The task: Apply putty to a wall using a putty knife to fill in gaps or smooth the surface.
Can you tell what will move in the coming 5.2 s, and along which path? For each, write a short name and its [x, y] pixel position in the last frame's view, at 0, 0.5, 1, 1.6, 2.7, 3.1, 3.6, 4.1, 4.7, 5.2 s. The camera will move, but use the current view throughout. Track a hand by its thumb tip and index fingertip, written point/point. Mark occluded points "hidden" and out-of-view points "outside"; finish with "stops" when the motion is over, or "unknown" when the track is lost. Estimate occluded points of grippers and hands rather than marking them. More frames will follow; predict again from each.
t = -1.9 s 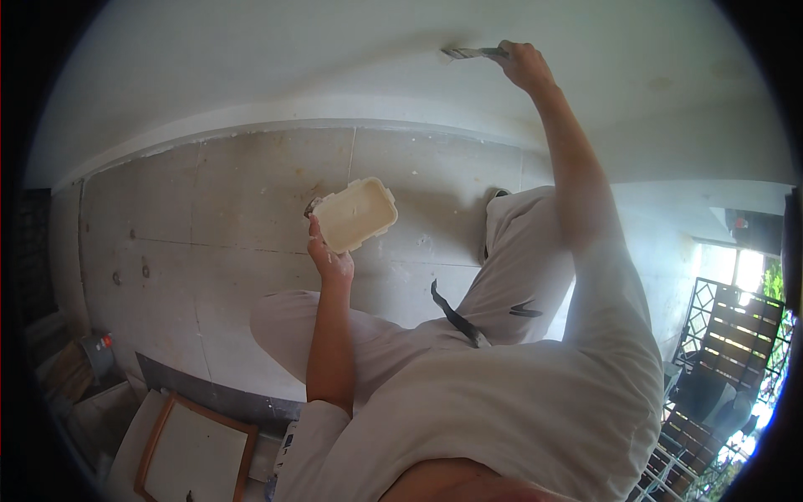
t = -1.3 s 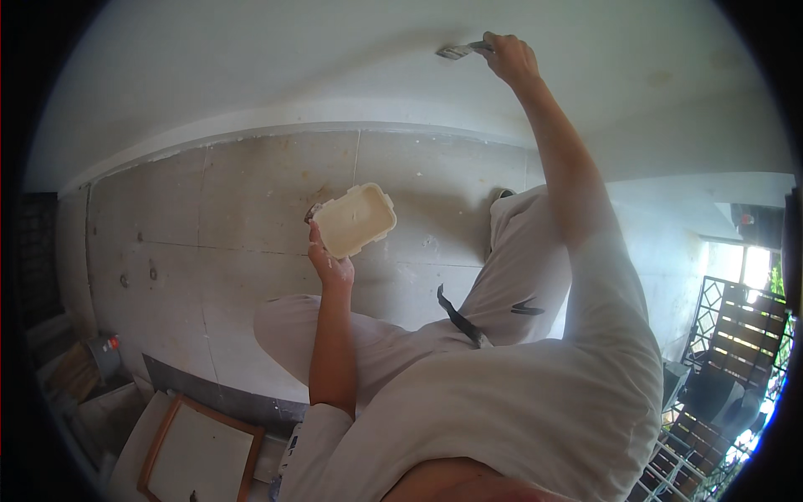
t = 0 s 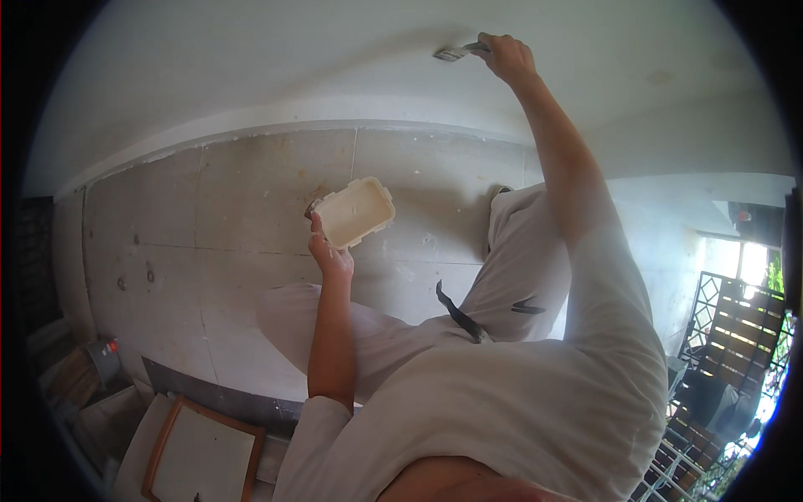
cream plastic putty tub: hidden [362, 217] [336, 228] [344, 224] [342, 205] [334, 207] [338, 205] [346, 205] [367, 215] [383, 217]
gray-handled putty knife: [468, 50] [480, 87] [469, 57] [458, 83] [397, 198] [376, 234] [380, 192] [385, 182] [375, 191] [372, 195]
rusty brown scraper: hidden [317, 208] [293, 226] [298, 221] [297, 212] [287, 215] [290, 208] [298, 198] [323, 192] [342, 194]
right hand: [476, 50]/[484, 48] [487, 82]/[494, 78] [477, 59]/[484, 57] [464, 81]/[476, 77] [409, 199]/[407, 184] [412, 246]/[387, 233] [405, 201]/[398, 187] [385, 181]/[396, 169] [365, 177]/[379, 167] [357, 179]/[379, 179]

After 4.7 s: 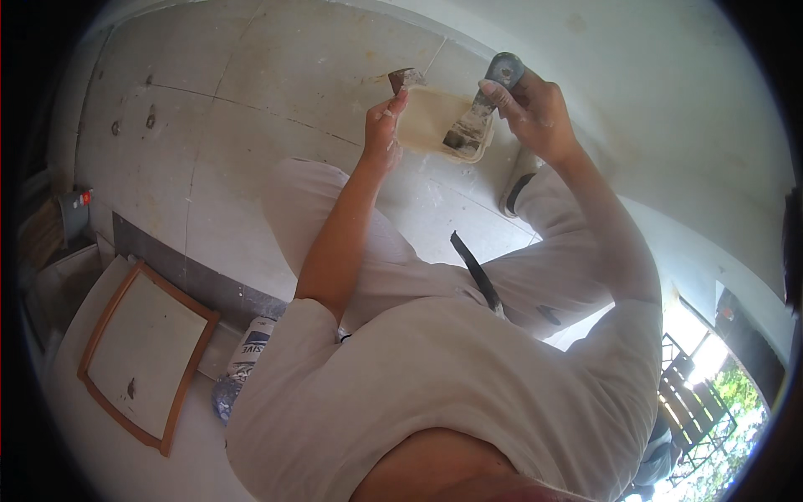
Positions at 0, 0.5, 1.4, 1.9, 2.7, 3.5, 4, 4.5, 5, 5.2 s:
cream plastic putty tub: [442, 124] [453, 135] [448, 137] [432, 116] [431, 113] [431, 117] [430, 113] [425, 107] [430, 113] [436, 119]
gray-handled putty knife: [483, 105] [470, 107] [489, 95] [467, 125] [463, 111] [472, 108] [460, 117] [438, 141] [469, 120] [460, 109]
rusty brown scraper: [404, 80] [420, 92] [416, 93] [388, 85] [377, 83] [382, 85] [378, 87] [368, 92] [384, 78] [397, 79]
left hand: [399, 93]/[418, 97] [421, 99]/[432, 105] [415, 102]/[429, 106] [387, 91]/[403, 90] [374, 95]/[392, 88] [378, 97]/[395, 89] [385, 97]/[403, 96] [378, 98]/[393, 95] [372, 93]/[397, 87] [378, 94]/[404, 86]
right hand: [485, 85]/[495, 85] [465, 84]/[483, 95] [507, 62]/[509, 87] [475, 130]/[485, 114] [486, 100]/[479, 107] [487, 99]/[485, 103] [467, 112]/[471, 115] [444, 156]/[450, 142] [479, 128]/[483, 111] [472, 115]/[474, 103]

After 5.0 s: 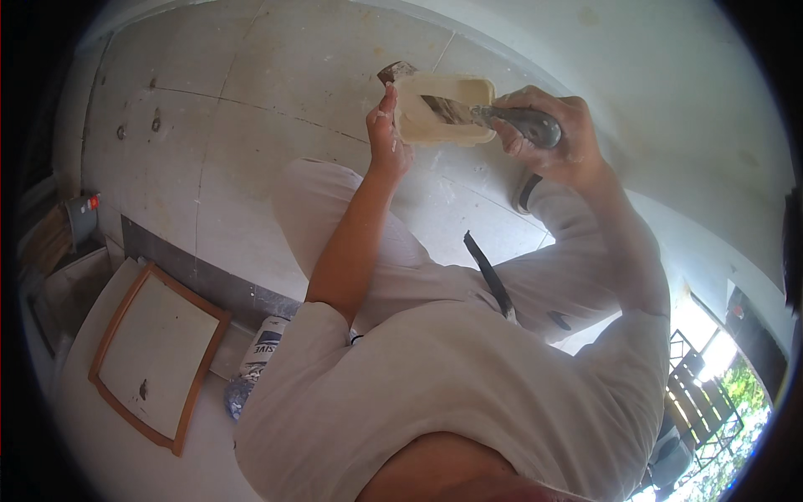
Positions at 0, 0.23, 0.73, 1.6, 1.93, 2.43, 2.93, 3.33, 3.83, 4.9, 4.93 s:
cream plastic putty tub: [444, 109] [451, 116] [438, 105] [427, 103] [426, 109] [434, 111] [432, 107] [434, 110] [444, 113] [435, 115] [434, 114]
gray-handled putty knife: [487, 118] [477, 106] [470, 103] [445, 131] [449, 138] [463, 133] [452, 135] [484, 127] [497, 106] [505, 106] [505, 109]
rusty brown scraper: [395, 74] [410, 74] [390, 71] [379, 72] [382, 76] [390, 74] [378, 74] [382, 74] [389, 79] [379, 83] [378, 83]
left hand: [384, 89]/[409, 83] [390, 90]/[416, 81] [376, 88]/[399, 75] [365, 88]/[392, 75] [366, 89]/[392, 79] [378, 85]/[402, 79] [370, 91]/[397, 82] [371, 90]/[399, 83] [392, 87]/[412, 89] [383, 88]/[401, 83] [383, 88]/[401, 83]
right hand: [498, 126]/[501, 109] [489, 113]/[492, 100] [494, 108]/[487, 105] [476, 154]/[464, 129] [484, 158]/[465, 131] [500, 144]/[478, 124] [484, 156]/[470, 135] [510, 139]/[499, 119] [507, 113]/[511, 104] [513, 114]/[521, 105] [512, 115]/[521, 107]

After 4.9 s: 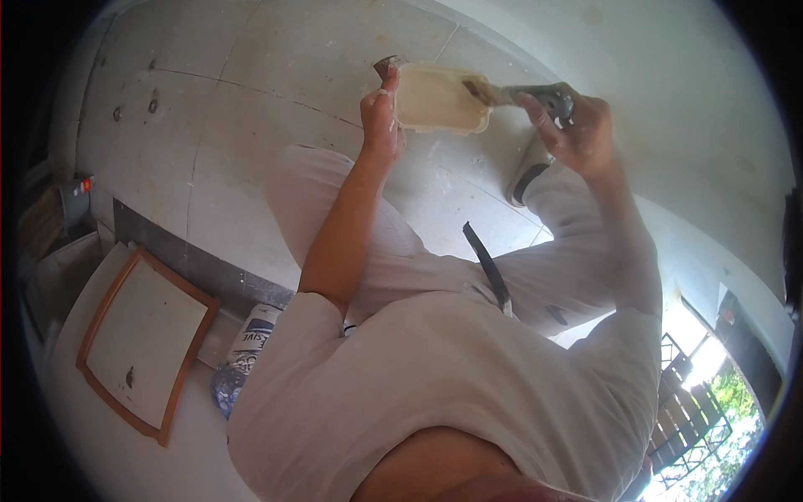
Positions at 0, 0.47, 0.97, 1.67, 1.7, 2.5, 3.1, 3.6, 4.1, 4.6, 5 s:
cream plastic putty tub: [440, 100] [436, 94] [441, 94] [456, 100] [456, 98] [455, 123] [452, 116] [467, 112] [478, 121] [474, 115] [459, 106]
gray-handled putty knife: [514, 95] [509, 105] [500, 129] [459, 136] [459, 133] [450, 94] [453, 92] [473, 71] [493, 62] [485, 71] [480, 87]
rusty brown scraper: [385, 67] [376, 67] [384, 64] [399, 74] [399, 74] [417, 74] [411, 72] [414, 69] [426, 75] [414, 71] [406, 68]
left hand: [390, 71]/[408, 68] [383, 72]/[399, 70] [384, 75]/[407, 70] [410, 78]/[425, 84] [411, 78]/[425, 84] [421, 96]/[435, 102] [415, 86]/[421, 83] [410, 82]/[424, 75] [429, 87]/[445, 88] [424, 88]/[437, 80] [402, 78]/[422, 72]
right hand: [522, 101]/[530, 95] [516, 110]/[526, 104] [501, 147]/[521, 139] [447, 153]/[481, 143] [441, 150]/[478, 141] [425, 86]/[458, 117] [434, 86]/[466, 99] [469, 38]/[487, 75] [500, 8]/[512, 45] [487, 47]/[498, 56] [467, 95]/[496, 79]

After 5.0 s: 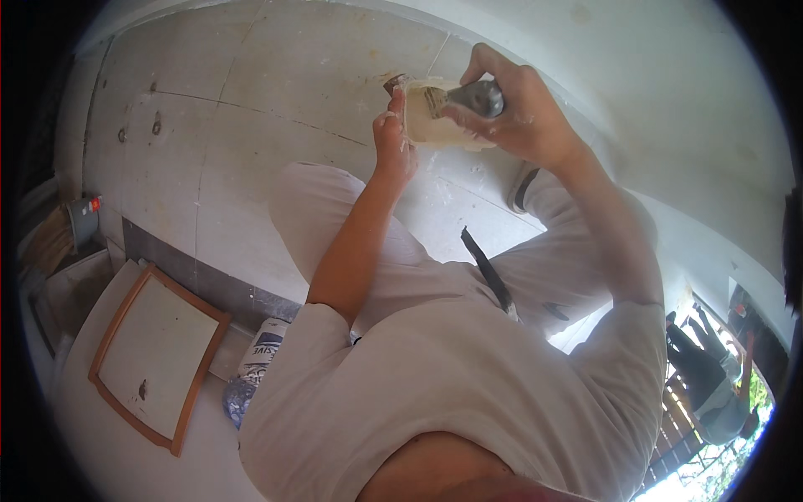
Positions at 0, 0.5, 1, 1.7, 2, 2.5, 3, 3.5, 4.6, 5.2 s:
cream plastic putty tub: [449, 117] [438, 107] [437, 104] [430, 103] [424, 101] [416, 96] [417, 97] [413, 94] [450, 112] [466, 124]
gray-handled putty knife: [462, 99] [497, 95] [517, 77] [522, 108] [539, 105] [519, 91] [523, 92] [531, 75] [536, 92] [509, 80]
rusty brown scraper: [395, 84] [382, 80] [384, 75] [384, 70] [378, 70] [364, 74] [363, 71] [362, 70] [402, 73] [421, 82]
left hand: [392, 94]/[411, 86] [377, 90]/[400, 80] [377, 85]/[399, 75] [380, 80]/[398, 76] [374, 78]/[394, 74] [362, 80]/[380, 74] [364, 82]/[384, 77] [356, 78]/[376, 71] [415, 84]/[424, 91] [437, 93]/[441, 109]
right hand: [450, 108]/[477, 90] [497, 79]/[526, 87] [506, 62]/[542, 80] [538, 122]/[539, 99] [556, 120]/[558, 98] [548, 101]/[552, 86] [544, 72]/[550, 97] [563, 85]/[560, 74] [534, 84]/[547, 86] [492, 66]/[518, 69]

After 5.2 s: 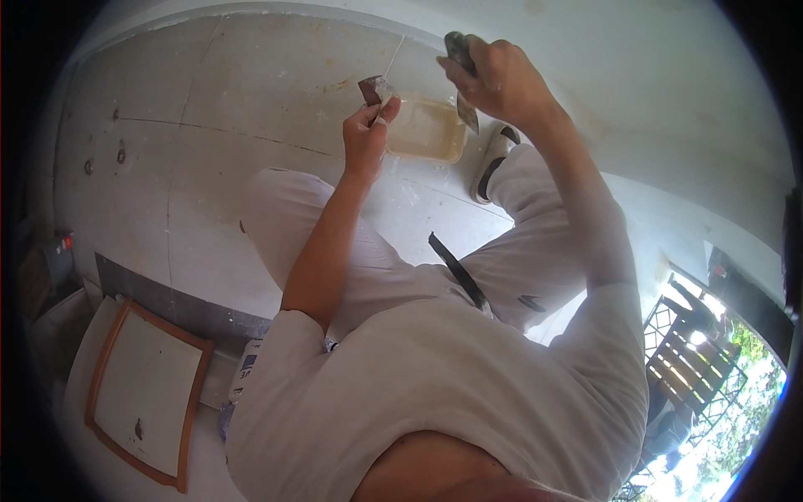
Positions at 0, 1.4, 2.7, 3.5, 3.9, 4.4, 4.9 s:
cream plastic putty tub: [424, 129] [444, 125] [480, 136] [454, 139] [511, 114] [520, 88] [505, 70]
gray-handled putty knife: [464, 80] [521, 105] [546, 148] [543, 166] [594, 182] [585, 150] [600, 136]
rusty brown scraper: [375, 90] [393, 92] [439, 100] [421, 117] hidden hidden hidden
left hand: [392, 101]/[397, 116] [406, 100]/[416, 103] [456, 110]/[459, 115] [421, 125]/[429, 117] [483, 93]/[487, 84] [489, 66]/[494, 61] [472, 50]/[477, 43]
right hand: [446, 68]/[473, 68] [524, 85]/[536, 98] [555, 140]/[557, 151] [539, 173]/[538, 158] [600, 208]/[597, 186] [594, 182]/[589, 159] [616, 174]/[607, 149]

